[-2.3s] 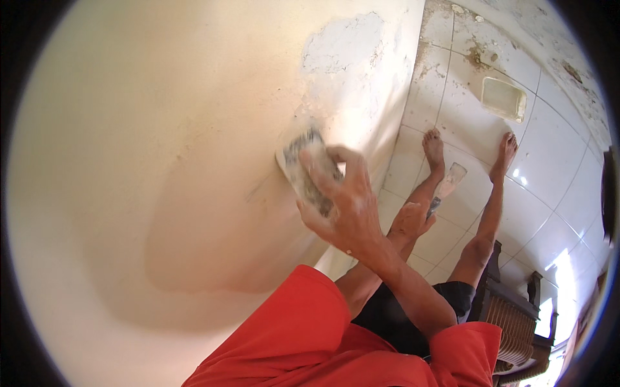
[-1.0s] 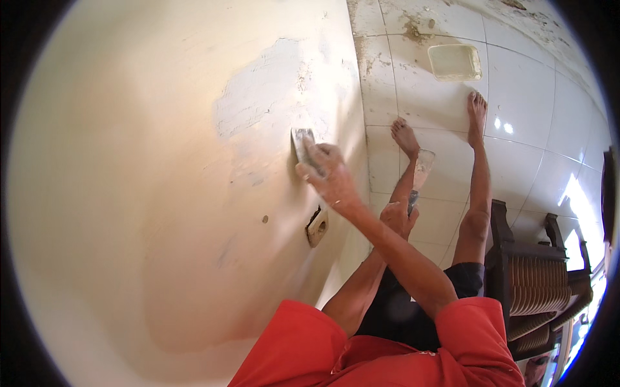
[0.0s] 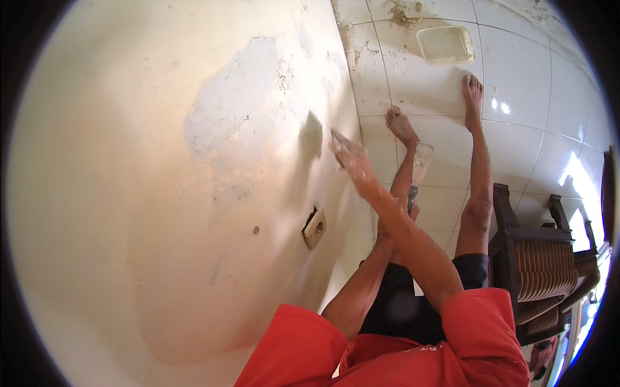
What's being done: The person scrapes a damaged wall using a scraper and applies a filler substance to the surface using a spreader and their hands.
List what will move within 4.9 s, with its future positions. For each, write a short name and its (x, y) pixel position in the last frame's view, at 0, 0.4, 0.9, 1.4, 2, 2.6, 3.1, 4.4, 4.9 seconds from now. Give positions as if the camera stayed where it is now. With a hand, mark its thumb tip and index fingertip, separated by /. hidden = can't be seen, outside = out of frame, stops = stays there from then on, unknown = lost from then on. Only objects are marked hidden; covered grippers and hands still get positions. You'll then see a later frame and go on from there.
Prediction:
flat rectangular green-speckled spreader: (336, 143) (303, 184) (307, 181) (303, 147) (305, 158) (307, 164) (302, 112) (334, 118) (329, 104)
metal scraper with dark handle: (418, 174) (412, 173) (414, 174) (419, 175) (417, 175) (417, 175) (422, 173) (426, 170) (430, 165)
left hand: (418, 206)/(409, 203) (413, 205)/(401, 198) (414, 205)/(403, 201) (417, 205)/(406, 202) (415, 205)/(405, 199) (416, 206)/(405, 202) (423, 203)/(416, 188) (418, 214)/(409, 212) (419, 210)/(411, 205)
right hand: (327, 154)/(326, 136) (307, 194)/(308, 166) (313, 192)/(313, 165) (302, 164)/(305, 141) (309, 172)/(309, 150) (308, 170)/(310, 159) (300, 138)/(300, 119) (337, 125)/(336, 115) (336, 119)/(330, 107)

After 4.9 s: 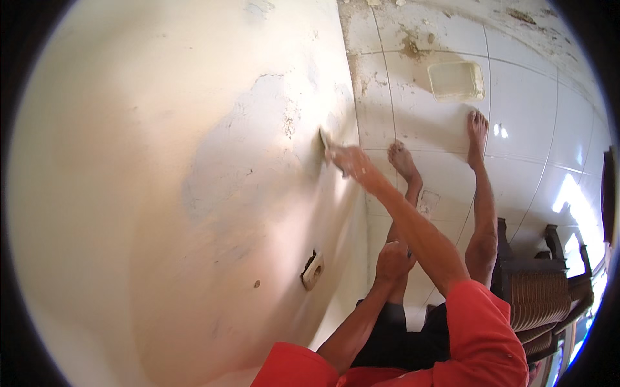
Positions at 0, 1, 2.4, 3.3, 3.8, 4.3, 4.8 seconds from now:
flat rectangular green-speckled spreader: (327, 145) (244, 209) (472, 155) (484, 139) (529, 103) (469, 54) (461, 44)
metal scraper with dark handle: (426, 206) (420, 216) (416, 125) (411, 69) (415, 74) (420, 58) (430, 49)
cream rectangular plastic tub: (456, 80) (456, 80) (456, 80) (453, 80) (454, 79) (452, 67) (454, 67)
left hand: (413, 251)/(405, 246) (416, 247)/(406, 243) (418, 151)/(406, 147) (429, 89)/(421, 93) (439, 95)/(432, 100) (445, 80)/(433, 77) (446, 75)/(434, 70)
right hand: (334, 162)/(329, 147) (247, 241)/(250, 193) (476, 157)/(469, 157) (488, 145)/(483, 141) (528, 111)/(528, 109) (474, 61)/(476, 58) (463, 49)/(466, 45)

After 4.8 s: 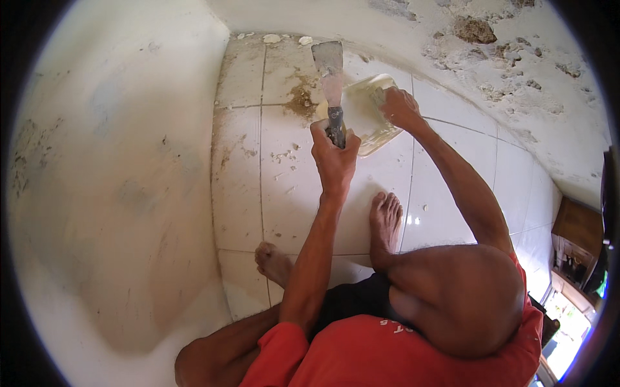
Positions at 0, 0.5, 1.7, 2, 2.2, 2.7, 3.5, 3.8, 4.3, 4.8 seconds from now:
flat rectangular green-speckled spreader: (381, 100) (387, 92) (383, 108) (363, 127) (365, 108) (350, 120) (335, 126) (339, 124) (339, 130) (353, 120)
metal scraper with dark handle: (332, 92) (323, 96) (344, 109) (333, 112) (311, 123) (310, 117) (317, 110) (317, 112) (316, 111) (308, 115)
cream rectangular plastic tub: (368, 116) (364, 112) (372, 115) (373, 113) (357, 124) (361, 124) (356, 123) stops
left hand: (352, 132)/(334, 126) (348, 133)/(331, 130) (367, 141)/(348, 133) (356, 142)/(338, 133) (332, 146)/(318, 141) (321, 143)/(311, 139) (318, 142)/(311, 137) (317, 142)/(309, 136) stops
right hand: (383, 105)/(387, 101) (385, 100)/(390, 94) (389, 115)/(391, 111) (374, 127)/(379, 121) (368, 113)/(373, 103) (348, 122)/(355, 110) (335, 131)/(337, 117) (342, 132)/(342, 115) (337, 138)/(332, 125) (358, 123)/(350, 112)

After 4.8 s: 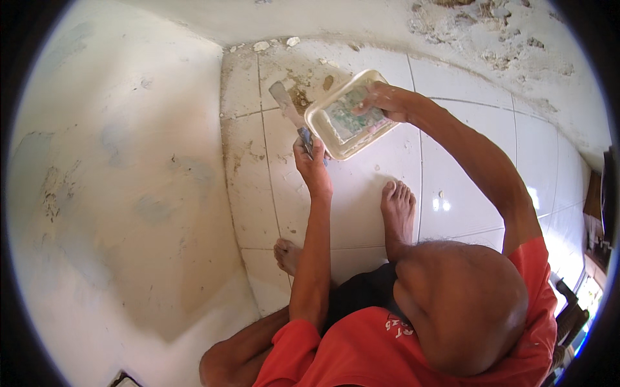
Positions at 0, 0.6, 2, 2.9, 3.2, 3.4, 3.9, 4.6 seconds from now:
flat rectangular green-speckled spreader: (353, 112) (383, 77) (163, 92) (168, 79) (158, 81) (145, 113) (163, 86) (151, 110)
metal scraper with dark handle: (294, 116) (339, 97) (357, 132) stops
cream rectangular plastic tub: (354, 114) (374, 111) stops
left hand: (318, 139)/(309, 132) (349, 135)/(330, 124) (217, 348)/(195, 321) (217, 321)/(197, 296) (217, 325)/(197, 301) (212, 321)/(194, 299) (215, 321)/(193, 295) (210, 319)/(190, 293)
right hand: (357, 114)/(350, 104) (396, 76)/(370, 61) (158, 112)/(164, 83) (172, 87)/(180, 93) (157, 93)/(167, 86) (152, 124)/(161, 108) (164, 111)/(163, 84) (151, 125)/(157, 103)

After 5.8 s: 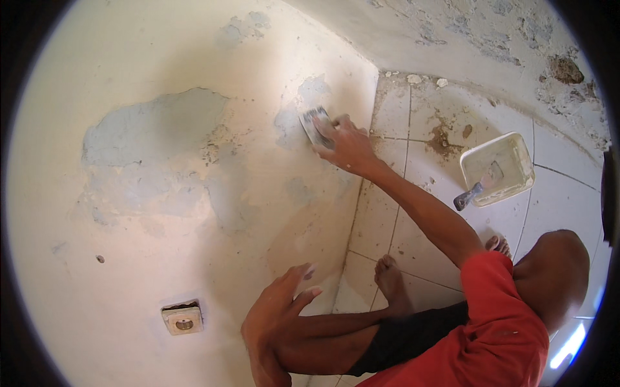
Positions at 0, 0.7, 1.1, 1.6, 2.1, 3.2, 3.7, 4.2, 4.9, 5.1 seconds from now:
flat rectangular green-speckled spreader: (316, 128) (336, 131) (330, 128) (339, 105) (358, 119) (352, 116) (358, 163) (351, 164) (354, 161) (376, 154)
left hand: (315, 292)/(307, 268) (319, 294)/(311, 270) (316, 295)/(310, 272) (320, 294)/(312, 270) (323, 296)/(315, 270) (315, 305)/(310, 279) (315, 295)/(311, 269) stops
right hand: (316, 145)/(319, 118) (339, 149)/(340, 122) (330, 141)/(337, 119) (336, 123)/(335, 99) (350, 118)/(352, 109) (348, 133)/(350, 125) (359, 171)/(356, 166) (357, 170)/(354, 170) (358, 167)/(358, 171) (373, 159)/(370, 156)

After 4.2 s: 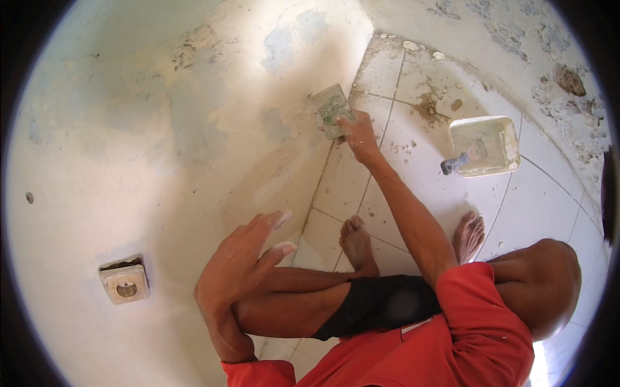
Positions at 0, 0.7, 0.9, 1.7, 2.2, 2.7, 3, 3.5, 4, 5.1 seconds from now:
flat rectangular green-speckled spreader: (332, 110) (336, 108) (359, 106) (335, 100) (372, 101) (343, 140) (326, 133) (307, 161) (305, 155) (285, 137)
left hand: (287, 246)/(284, 215) (287, 247)/(282, 216) (286, 249)/(280, 217) (294, 245)/(288, 214) (288, 252)/(286, 219) (282, 265)/(285, 229) (269, 262)/(274, 228) (273, 259)/(276, 225) (278, 263)/(279, 226) (280, 282)/(278, 243)
right hand: (339, 117)/(334, 118) (340, 114)/(338, 120) (356, 110)/(352, 108) (344, 109)/(346, 100) (374, 106)/(377, 98) (347, 135)/(340, 135) (324, 134)/(328, 130) (299, 170)/(311, 153) (296, 172)/(304, 148) (273, 163)/(293, 129)

